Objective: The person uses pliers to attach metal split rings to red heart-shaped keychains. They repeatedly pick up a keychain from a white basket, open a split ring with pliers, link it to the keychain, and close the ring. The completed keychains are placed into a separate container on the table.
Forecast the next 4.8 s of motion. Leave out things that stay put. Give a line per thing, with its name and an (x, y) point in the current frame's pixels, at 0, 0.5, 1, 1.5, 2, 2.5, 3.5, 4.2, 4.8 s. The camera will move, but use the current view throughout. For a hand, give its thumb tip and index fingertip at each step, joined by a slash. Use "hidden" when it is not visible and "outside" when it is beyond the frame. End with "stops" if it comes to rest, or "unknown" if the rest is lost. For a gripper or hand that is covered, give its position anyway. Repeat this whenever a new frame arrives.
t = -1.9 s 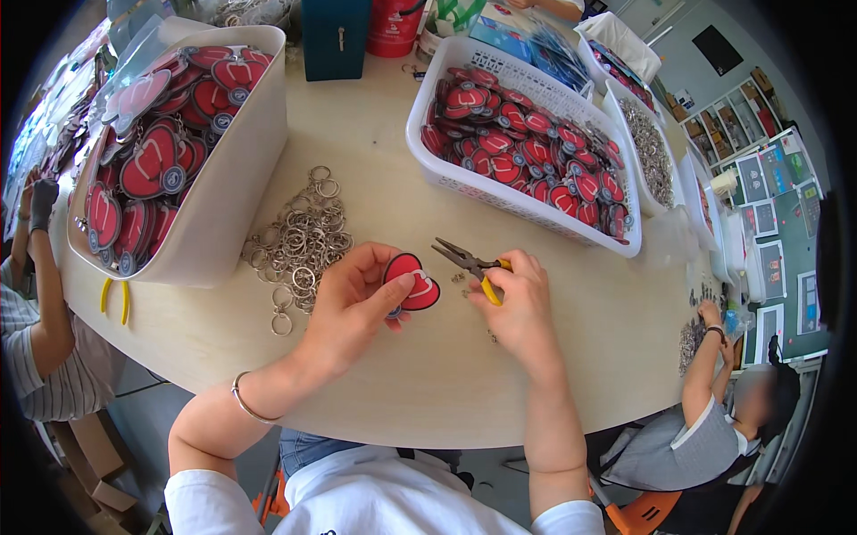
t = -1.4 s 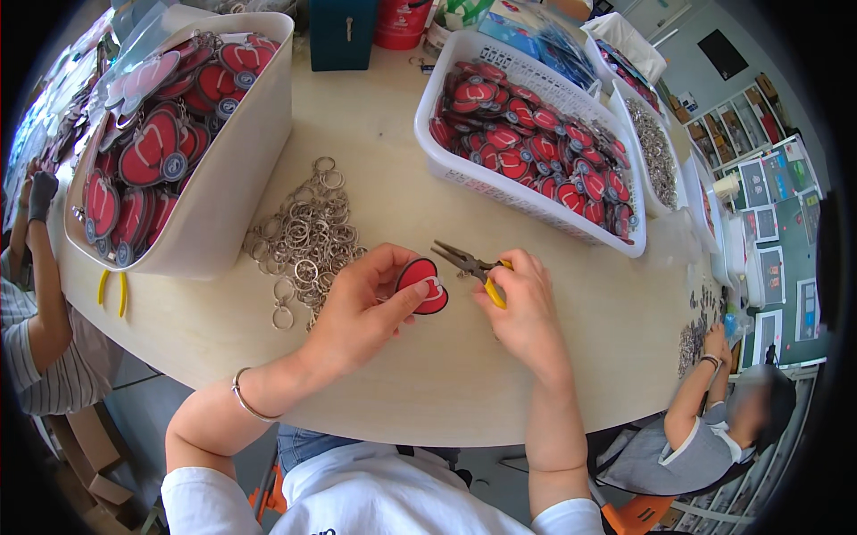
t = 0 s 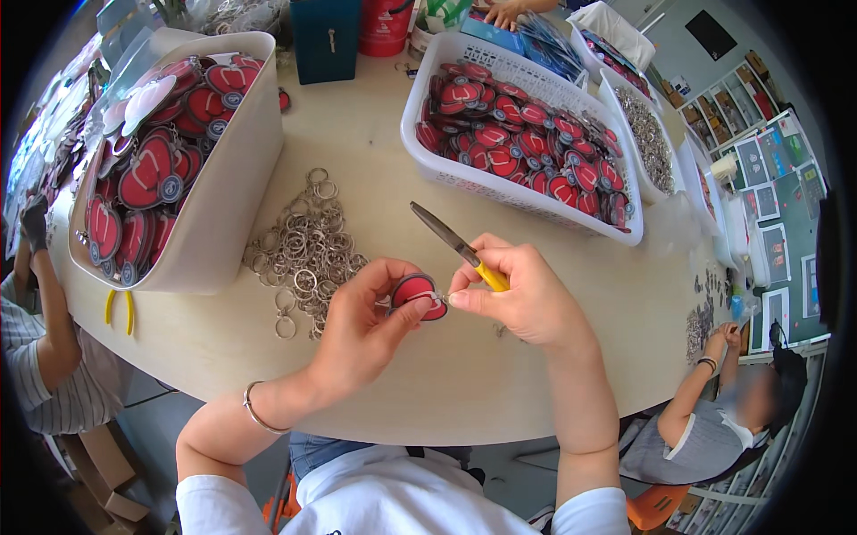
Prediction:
yellow-handled needle-nose pliers: (467, 253) (459, 256) (455, 268) (383, 201) (370, 195) (481, 205) (506, 223) (509, 266) (483, 358)
red heart-shaped keychain charm: (418, 297) (414, 302) (414, 308) (301, 248) (331, 253) (387, 279) (403, 296) (393, 294) (389, 362)
metal split ring with chain: hidden hidden hidden hidden hidden (434, 254) (442, 273) (448, 313) (415, 349)
left hand: (427, 301)/(421, 280) (432, 312)/(424, 292) (417, 309)/(416, 302) (333, 244)/(323, 242) (358, 249)/(344, 245) (404, 284)/(395, 278) (418, 303)/(413, 294) (411, 296)/(406, 289) (371, 359)/(404, 324)
right hand: (451, 300)/(456, 298) (445, 307)/(450, 303) (439, 303)/(446, 298) (374, 231)/(380, 221) (367, 222)/(377, 217) (445, 243)/(449, 246) (456, 265)/(456, 261) (455, 315)/(461, 301) (453, 390)/(495, 366)

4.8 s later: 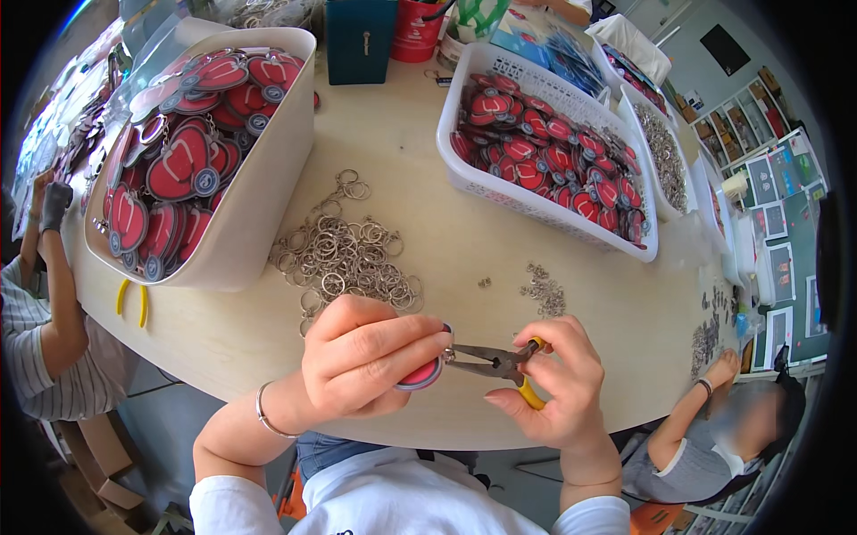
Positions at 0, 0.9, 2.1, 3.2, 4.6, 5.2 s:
yellow-handled needle-nose pliers: (509, 365) (507, 389) (521, 371) (522, 388) (555, 308) (535, 303)
red heart-shaped keychain charm: (423, 366) (418, 379) (442, 375) (430, 368) hidden hidden
left hand: (403, 363)/(442, 331) (417, 376)/(443, 350) (416, 374)/(451, 345) (414, 368)/(449, 368) (488, 148)/(485, 122) (483, 207)/(476, 207)
right hand: (479, 396)/(519, 373) (482, 403)/(525, 392) (492, 397)/(529, 381) (498, 405)/(538, 399) (537, 328)/(543, 317) (529, 327)/(535, 320)

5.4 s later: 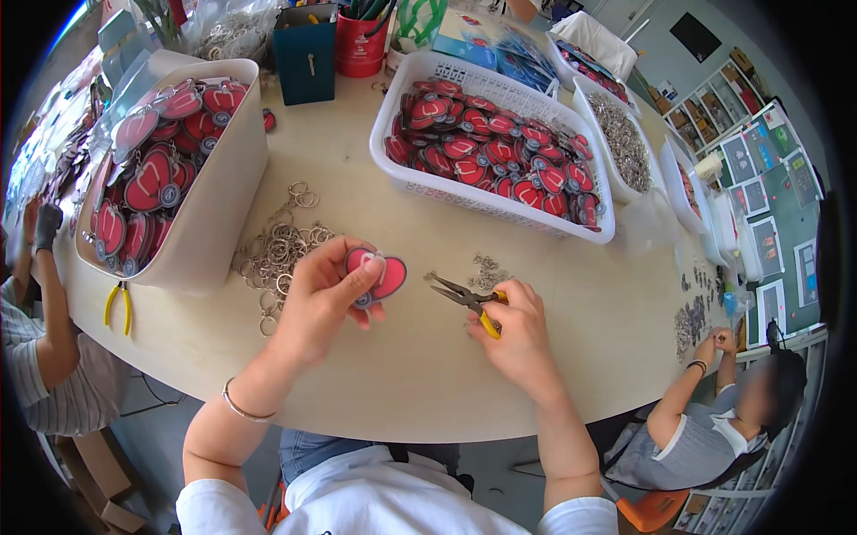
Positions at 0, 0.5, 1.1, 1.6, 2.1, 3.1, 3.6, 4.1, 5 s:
yellow-handled needle-nose pliers: (473, 301) (484, 281) (466, 322) (471, 301) (465, 322) (407, 239) (407, 269) (409, 267) (439, 316)
red heart-shaped keychain charm: (376, 276) (403, 315) (403, 333) (405, 346) (409, 344) (356, 331) (358, 343) (360, 345) (350, 347)
metal split ring with chain: hidden hidden hidden hidden hidden (382, 275) (375, 323) (375, 326) (382, 358)
left hand: (379, 257)/(378, 262) (414, 304)/(412, 314) (410, 314)/(414, 332) (419, 358)/(413, 344) (394, 351)/(402, 332) (368, 332)/(364, 319) (371, 344)/(369, 332) (373, 345)/(371, 336) (352, 347)/(354, 333)
right hand: (474, 327)/(481, 319) (452, 311)/(460, 304) (442, 323)/(439, 310) (434, 341)/(442, 331) (421, 339)/(431, 336) (388, 281)/(398, 278) (384, 335)/(395, 326) (379, 342)/(399, 329) (402, 379)/(427, 358)

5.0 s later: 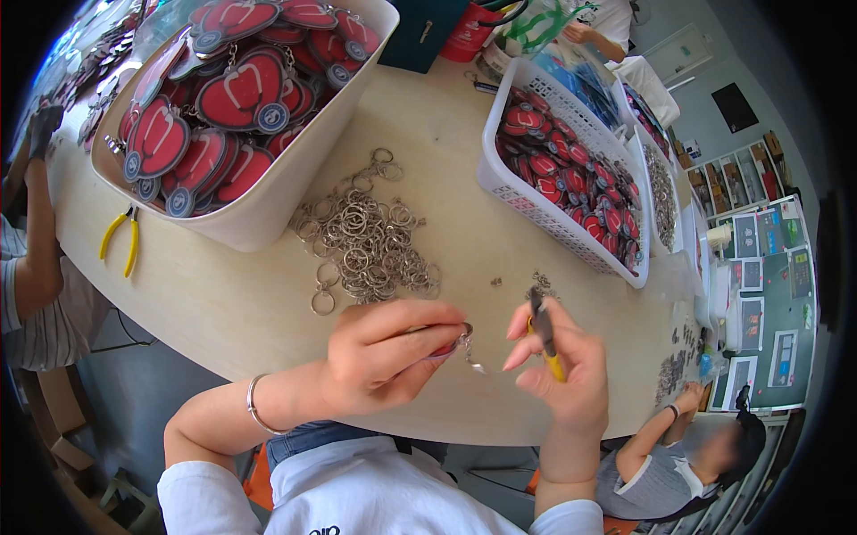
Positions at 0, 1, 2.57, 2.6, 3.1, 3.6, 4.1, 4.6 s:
yellow-handled needle-nose pliers: (544, 332) (506, 381) (486, 398) (487, 397) (534, 333) (583, 316) (542, 312) (531, 288)
red heart-shaped keychain charm: (441, 346) (440, 365) (437, 363) (439, 362) hidden hidden hidden hidden
metal split ring with chain: (475, 362) (457, 365) hidden hidden hidden hidden hidden hidden
left hand: (437, 345)/(455, 333) (421, 358)/(448, 350) (422, 367)/(433, 371) (422, 366)/(433, 371) outside (521, 153)/(527, 131) (541, 156)/(547, 144) (472, 251)/(472, 240)
right hand: (504, 387)/(516, 368) (484, 399)/(521, 385) (469, 404)/(512, 404) (469, 404)/(512, 404) (515, 349)/(532, 346) (568, 328)/(539, 329) (528, 327)/(536, 324) (515, 309)/(529, 305)

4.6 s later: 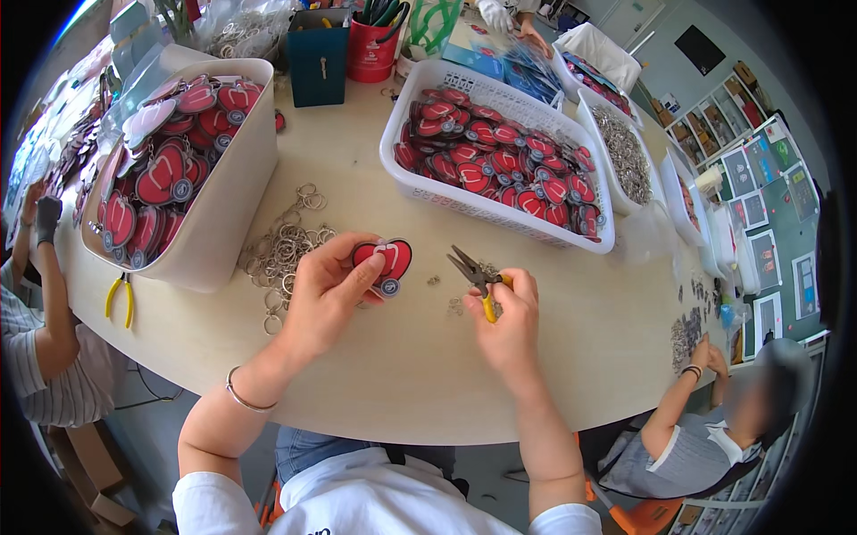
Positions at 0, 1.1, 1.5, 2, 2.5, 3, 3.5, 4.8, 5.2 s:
yellow-handled needle-nose pliers: (479, 280) (453, 278) (449, 279) (451, 294) (340, 206) (335, 215) (355, 208) (429, 272) (445, 291)
red heart-shaped keychain charm: (383, 263) (408, 315) (404, 322) (412, 325) (371, 332) (382, 339) (380, 326) (355, 332) (354, 331)
metal split ring with chain: hidden hidden hidden hidden hidden hidden (350, 235) (370, 313) (397, 325)
left hand: (379, 255)/(385, 246) (414, 326)/(411, 313) (415, 331)/(410, 323) (402, 332)/(405, 320) (370, 334)/(370, 322) (381, 339)/(379, 326) (380, 328)/(381, 316) (372, 335)/(376, 324) (371, 334)/(372, 321)
right hand: (468, 303)/(481, 297) (430, 310)/(437, 307) (430, 315)/(437, 312) (429, 323)/(438, 316) (345, 233)/(357, 222) (343, 241)/(355, 227) (357, 226)/(370, 222) (375, 316)/(390, 316) (386, 328)/(404, 324)

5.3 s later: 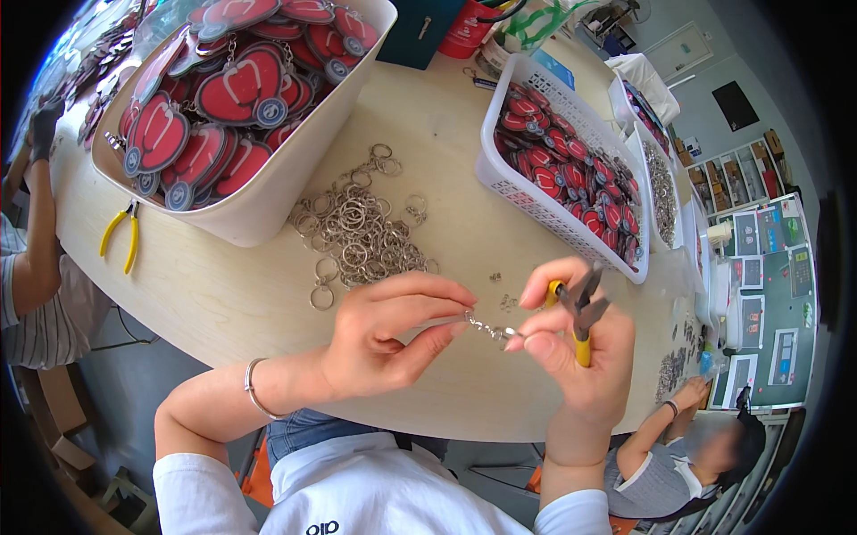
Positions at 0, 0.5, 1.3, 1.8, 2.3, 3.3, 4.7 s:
yellow-handled needle-nose pliers: (581, 312) (511, 379) (493, 382) (490, 384) (484, 392) (513, 358) (534, 325)
red heart-shaped keychain charm: (435, 324) (435, 376) (425, 375) (425, 379) (422, 378) (415, 303) hidden
metal split ring with chain: (502, 334) (459, 368) (448, 368) hidden hidden (453, 324) hidden
left hand: (449, 329)/(460, 317) (419, 355)/(445, 353) (418, 356)/(434, 354) (424, 360)/(431, 360) (423, 364)/(429, 363) (371, 269)/(410, 247) (551, 166)/(548, 144)
right hand: (516, 345)/(521, 337) (482, 400)/(526, 378) (462, 397)/(496, 379) (462, 401)/(500, 384) (462, 398)/(504, 393) (488, 374)/(516, 355) (519, 338)/(531, 335)

